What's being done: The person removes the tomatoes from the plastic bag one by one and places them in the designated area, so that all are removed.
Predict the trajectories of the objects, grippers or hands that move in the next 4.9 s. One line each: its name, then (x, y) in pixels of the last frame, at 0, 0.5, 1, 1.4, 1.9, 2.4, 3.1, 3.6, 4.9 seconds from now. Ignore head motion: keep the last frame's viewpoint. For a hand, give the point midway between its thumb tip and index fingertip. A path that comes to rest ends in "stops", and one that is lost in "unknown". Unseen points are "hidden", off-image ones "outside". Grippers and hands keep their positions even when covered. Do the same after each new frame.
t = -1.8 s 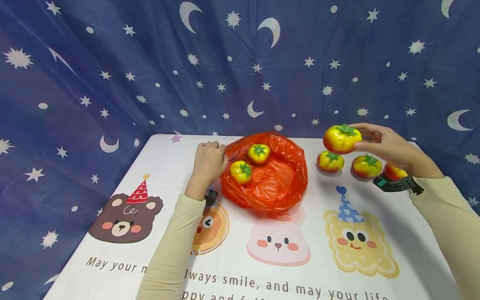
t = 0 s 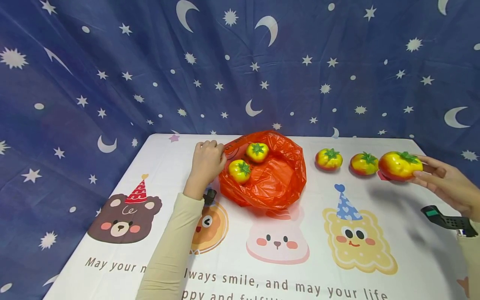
large yellow-red tomato: (400, 166) (400, 174) (400, 179) (401, 182) (398, 185) (399, 187) (399, 188) (401, 190) (403, 192)
right hand: (406, 164) (409, 174) (408, 178) (410, 179) (405, 185) (409, 185) stops

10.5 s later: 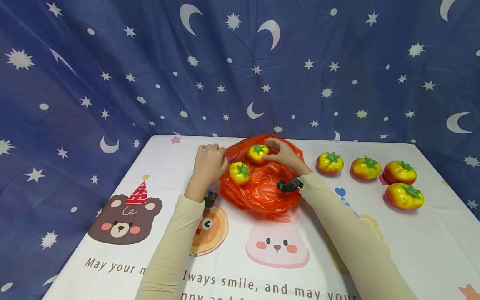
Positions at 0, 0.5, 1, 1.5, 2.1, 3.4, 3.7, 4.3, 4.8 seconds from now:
right hand: (263, 148) (261, 149) (262, 151) (262, 152) (259, 154) (257, 157) (257, 157) (258, 154) (262, 150)

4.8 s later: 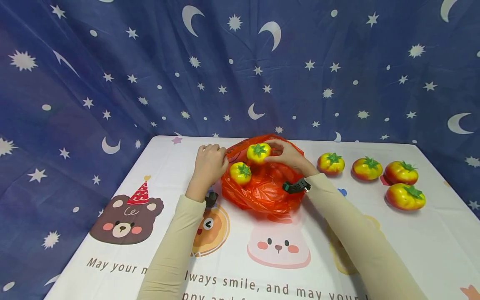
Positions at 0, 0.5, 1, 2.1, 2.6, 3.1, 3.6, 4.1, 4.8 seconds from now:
yellow-red tomato: (258, 152) (263, 149) (276, 143) (314, 136) (336, 135) (353, 138) (359, 151) (354, 164) (342, 176)
right hand: (263, 151) (270, 147) (281, 141) (320, 134) (341, 134) (361, 138) (365, 150) (359, 162) (349, 175)

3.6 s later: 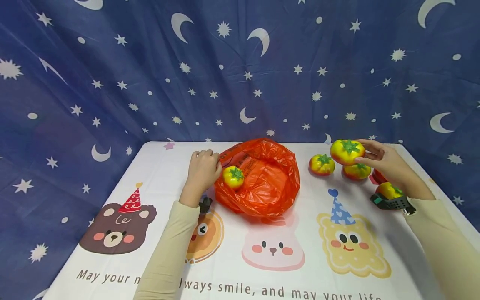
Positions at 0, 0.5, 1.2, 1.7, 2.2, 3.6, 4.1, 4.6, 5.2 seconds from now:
yellow-red tomato: (347, 152) (344, 165) (333, 177) (332, 182) (328, 184) (320, 185) stops
right hand: (353, 151) (348, 162) (339, 175) (338, 180) (334, 181) (326, 182) (330, 181) (338, 176) (343, 165)

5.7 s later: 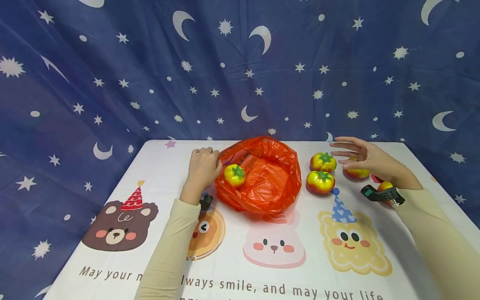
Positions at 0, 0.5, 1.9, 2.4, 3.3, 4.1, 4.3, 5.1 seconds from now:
right hand: (336, 153) (312, 148) (256, 150) (248, 154) (238, 164) stops

